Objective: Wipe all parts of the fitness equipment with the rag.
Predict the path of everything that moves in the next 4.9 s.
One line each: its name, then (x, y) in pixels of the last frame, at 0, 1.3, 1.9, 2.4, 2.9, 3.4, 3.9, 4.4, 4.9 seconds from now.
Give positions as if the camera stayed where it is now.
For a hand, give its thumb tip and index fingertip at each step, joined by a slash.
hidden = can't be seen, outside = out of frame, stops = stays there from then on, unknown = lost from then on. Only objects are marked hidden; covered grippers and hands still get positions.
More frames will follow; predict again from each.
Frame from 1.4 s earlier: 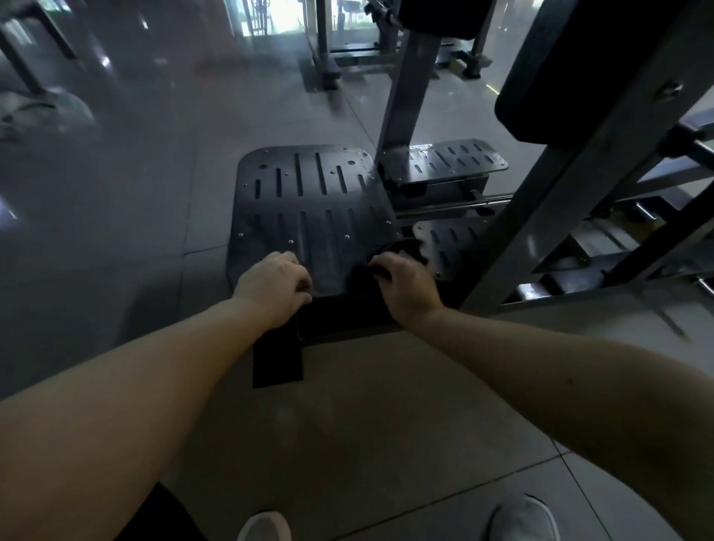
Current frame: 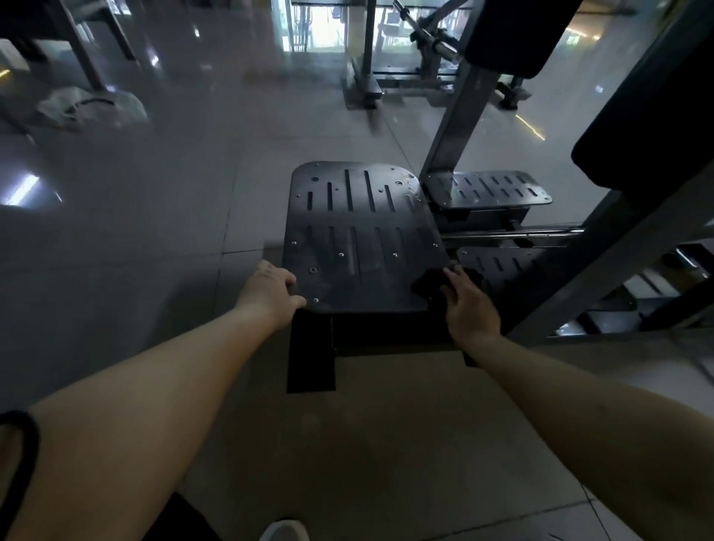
dark maroon rag: (441, 286) (376, 353) (353, 293) (307, 289) (313, 282) (326, 340) (312, 337) (316, 335) (321, 382)
left hand: (304, 299)/(291, 282) (364, 338)/(359, 325) (313, 310)/(310, 299) (287, 300)/(290, 289) (286, 302)/(286, 290) (270, 337)/(267, 317) (275, 417)/(293, 377) (261, 433)/(291, 391) (254, 377)/(263, 371)
right hand: (444, 288)/(442, 272) (376, 336)/(358, 353) (359, 276)/(359, 270) (306, 316)/(301, 292) (312, 303)/(312, 281) (327, 360)/(326, 339) (303, 339)/(295, 325) (305, 340)/(298, 327) (318, 380)/(307, 370)

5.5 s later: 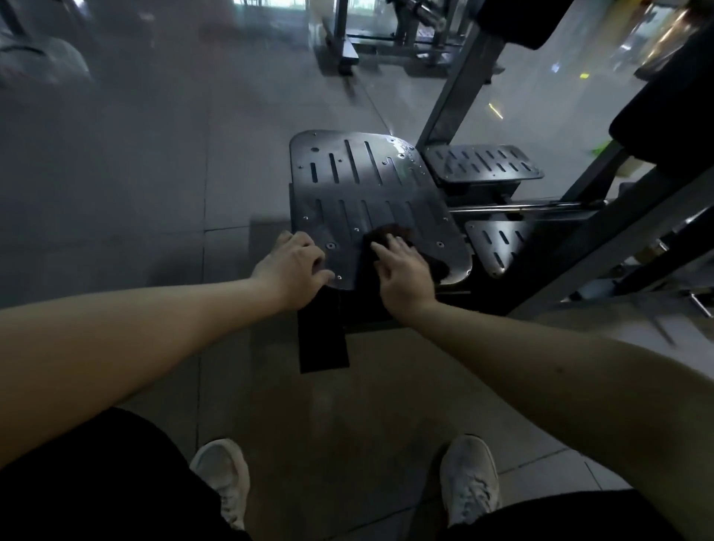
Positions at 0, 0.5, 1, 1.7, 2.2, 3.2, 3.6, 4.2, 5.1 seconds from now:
dark maroon rag: (393, 250) (436, 244) (417, 237) (375, 257) (381, 243) (367, 241) (385, 239) (385, 230) (319, 208)
left hand: (331, 272)/(320, 262) (328, 278)/(307, 253) (313, 264)/(308, 237) (330, 252)/(332, 222) (362, 238)/(363, 202) (365, 198)/(364, 194) (376, 216)/(373, 206) (307, 238)/(302, 221) (296, 254)/(295, 248)
right hand: (378, 265)/(373, 243) (429, 240)/(432, 218) (410, 245)/(411, 221) (384, 259)/(373, 237) (398, 221)/(383, 221) (380, 245)/(387, 239) (399, 226)/(398, 223) (390, 250)/(391, 234) (306, 209)/(300, 187)

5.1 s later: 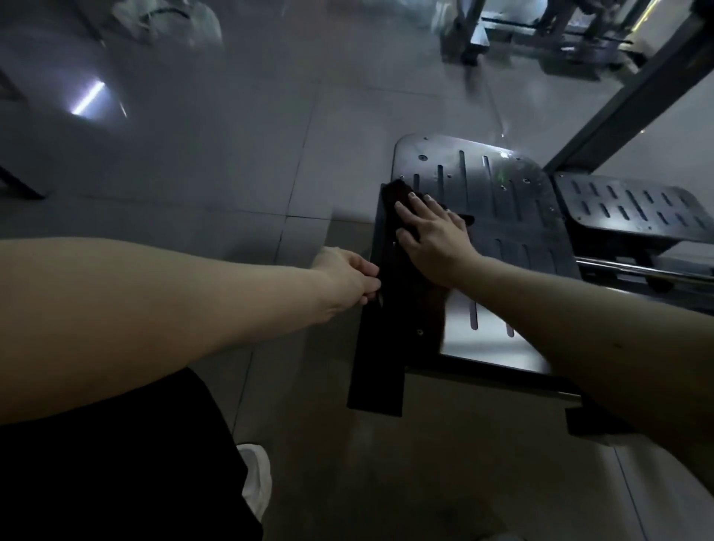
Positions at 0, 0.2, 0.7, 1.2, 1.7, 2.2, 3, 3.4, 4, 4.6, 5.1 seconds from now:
dark maroon rag: (413, 232) (411, 285) (431, 241) (473, 294) (537, 307) (411, 278) (548, 296) (538, 287) (519, 290) (473, 295) (533, 341)
left hand: (375, 284)/(375, 278) (374, 294)/(372, 288) (377, 284)/(372, 281) (376, 283)/(371, 283) (382, 281)/(377, 285) (376, 280)/(374, 279) (425, 309)/(408, 265) (425, 312)/(412, 260) (426, 307)/(413, 254) (428, 308)/(414, 253) (487, 341)/(500, 280)
right hand: (398, 231)/(397, 202) (408, 315)/(392, 275) (421, 240)/(425, 210) (449, 307)/(465, 272) (516, 309)/(538, 285) (389, 313)/(393, 272) (519, 298)/(539, 274) (527, 292)/(538, 260) (511, 308)/(517, 270) (462, 320)/(469, 281) (556, 306)/(540, 329)

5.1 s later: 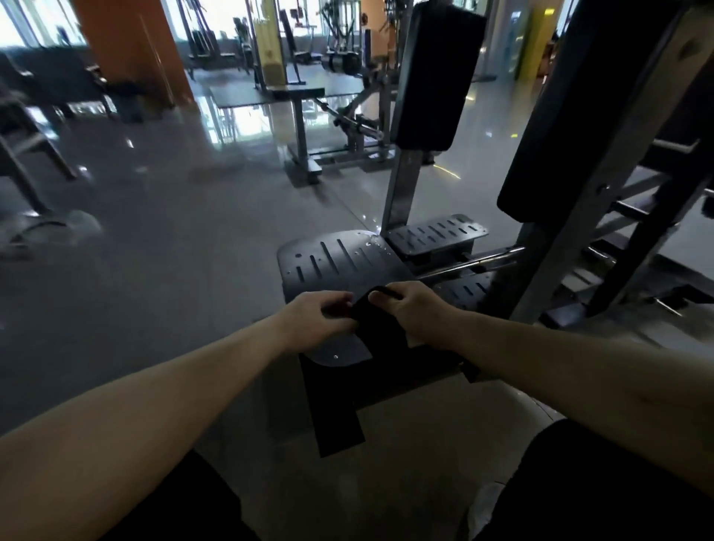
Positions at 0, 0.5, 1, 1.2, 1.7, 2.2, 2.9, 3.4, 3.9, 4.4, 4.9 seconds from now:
dark maroon rag: (374, 318) (360, 333) (375, 320) (368, 330) (385, 283) (394, 293) (356, 301) (314, 295) (311, 310) (294, 276) (293, 279)
left hand: (352, 329)/(349, 298) (343, 315)/(339, 317) (352, 320)/(357, 305) (340, 320)/(343, 305) (325, 313)/(338, 294) (319, 314)/(336, 298) (302, 286)/(310, 278) (287, 275)/(297, 268) (272, 270)/(288, 266) (278, 258)/(283, 260) (281, 259)/(292, 253)
right hand: (370, 295)/(372, 310) (362, 328)/(365, 325) (384, 312)/(398, 295) (369, 327)/(374, 296) (371, 278)/(380, 266) (385, 293)/(393, 281) (339, 300)/(350, 290) (285, 301)/(296, 288) (293, 324)/(299, 304) (277, 285)/(282, 267) (270, 283)/(286, 273)

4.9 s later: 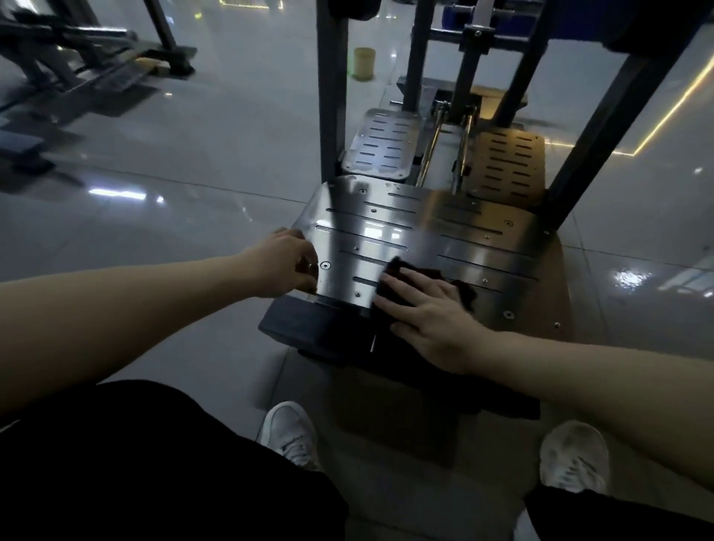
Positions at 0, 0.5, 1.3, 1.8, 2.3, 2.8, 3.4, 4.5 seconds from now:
dark maroon rag: (415, 292) (421, 282) (452, 251) (351, 227) (384, 241) (416, 211) (341, 193) (330, 262)
left hand: (317, 286)/(316, 267) (303, 277)/(305, 255) (303, 278)/(304, 260) (318, 227)/(320, 221) (373, 228)/(384, 218) (424, 209)/(436, 192) (334, 188)/(342, 180) (320, 261)/(341, 253)
right hand: (392, 324)/(371, 296) (412, 292)/(406, 267) (433, 256)/(440, 237) (346, 232)/(348, 209) (406, 240)/(400, 223) (402, 250)/(393, 233) (398, 249)/(392, 233) (397, 258)/(394, 243)

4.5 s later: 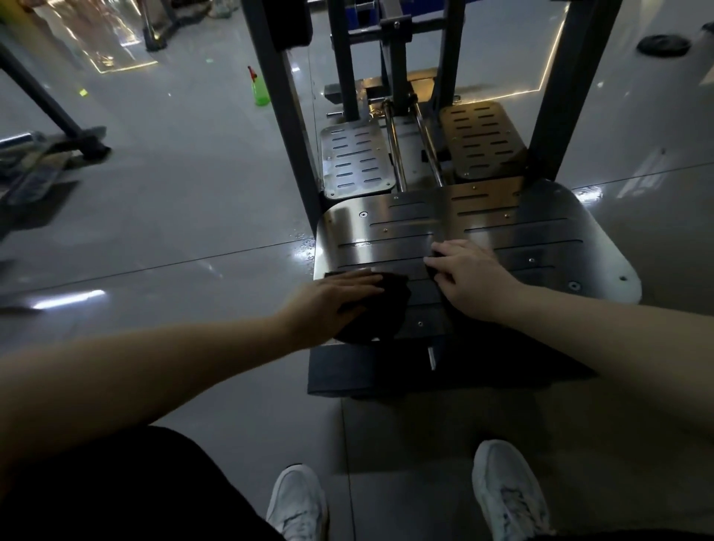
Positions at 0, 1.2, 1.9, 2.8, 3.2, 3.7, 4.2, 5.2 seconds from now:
dark maroon rag: (374, 303) (428, 298) (340, 395) (406, 370) (326, 367) (324, 368) (333, 387) (296, 365)
left hand: (364, 307)/(380, 290) (430, 302)/(442, 274) (318, 383)/(332, 393) (309, 392)/(309, 378) (297, 392)/(306, 376) (286, 394)/(306, 379) (304, 376)/(308, 380) (296, 365)/(289, 317)
right hand: (438, 273)/(424, 258) (514, 316)/(516, 307) (389, 402)/(387, 412) (394, 379)/(402, 355) (341, 392)/(322, 372) (339, 392)/(327, 375) (347, 416)/(331, 402) (319, 363)/(304, 338)

